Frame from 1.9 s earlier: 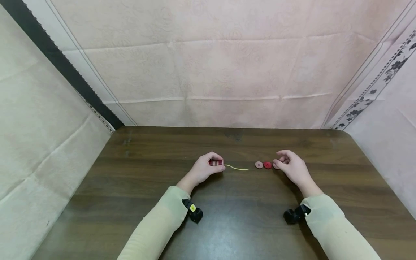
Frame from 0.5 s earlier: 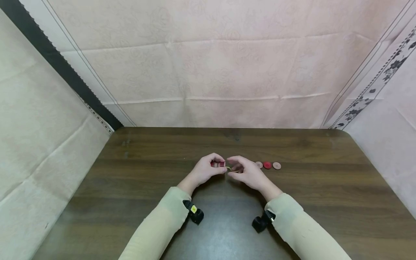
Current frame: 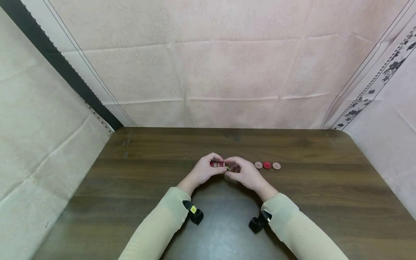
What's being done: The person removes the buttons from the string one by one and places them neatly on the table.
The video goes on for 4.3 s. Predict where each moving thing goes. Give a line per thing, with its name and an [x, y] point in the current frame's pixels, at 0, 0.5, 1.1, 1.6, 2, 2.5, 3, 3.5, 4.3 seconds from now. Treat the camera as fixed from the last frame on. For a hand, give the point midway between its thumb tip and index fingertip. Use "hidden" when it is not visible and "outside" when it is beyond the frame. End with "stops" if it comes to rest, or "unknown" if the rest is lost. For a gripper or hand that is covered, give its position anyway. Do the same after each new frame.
pale pink button: [225, 164] [225, 165] [226, 165] [230, 165] [235, 164] [243, 162] [253, 161] [266, 159] [282, 160]
right hand: [223, 167] [224, 167] [225, 167] [229, 166] [234, 165] [242, 163] [251, 162] [265, 160] [279, 161]

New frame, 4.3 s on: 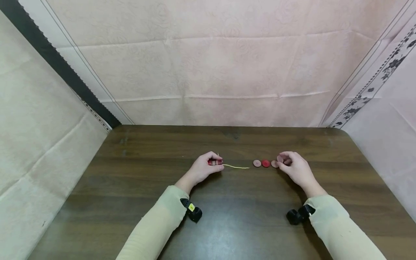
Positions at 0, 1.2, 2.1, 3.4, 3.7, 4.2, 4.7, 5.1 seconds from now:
right hand: [277, 159] [283, 163] [285, 156] [235, 161] [228, 163] [219, 166] stops

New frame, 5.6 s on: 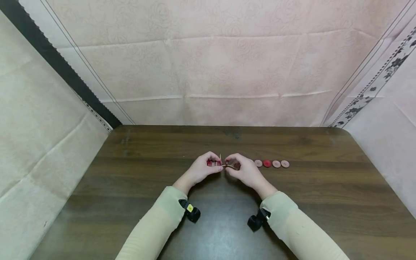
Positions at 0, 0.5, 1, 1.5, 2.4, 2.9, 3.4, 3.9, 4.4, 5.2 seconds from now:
dark red button: [226, 163] [231, 162] [238, 161] [243, 161] [250, 159] [255, 159] [263, 159] [276, 158] [285, 157] [293, 160]
right hand: [225, 165] [230, 164] [237, 162] [241, 162] [248, 160] [253, 160] [260, 160] [274, 158] [283, 156] [291, 159]

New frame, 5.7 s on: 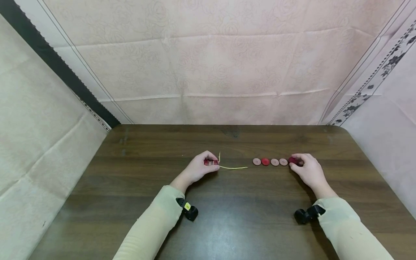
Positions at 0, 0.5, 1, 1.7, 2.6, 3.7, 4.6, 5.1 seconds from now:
right hand: [290, 160] [291, 161] [291, 162] [291, 161] [263, 157] [221, 166] [217, 167] [221, 165]

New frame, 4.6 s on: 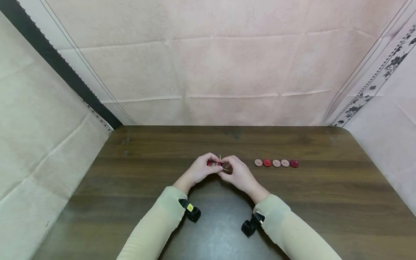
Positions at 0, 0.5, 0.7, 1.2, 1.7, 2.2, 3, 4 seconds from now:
dark red button: [221, 164] [225, 164] [227, 164] [235, 163] [243, 162] [252, 162] [258, 165] [260, 171]
right hand: [219, 168] [223, 166] [226, 165] [234, 165] [241, 164] [250, 163] [256, 166] [259, 172]

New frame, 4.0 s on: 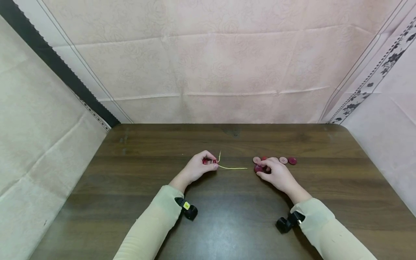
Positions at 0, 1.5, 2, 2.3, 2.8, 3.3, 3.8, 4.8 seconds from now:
bright red button: hidden hidden hidden hidden [217, 162] [218, 162] [225, 162] [245, 161]
right hand: [257, 169] [248, 162] [233, 163] [221, 165] [213, 165] [215, 165] [222, 164] [242, 163]

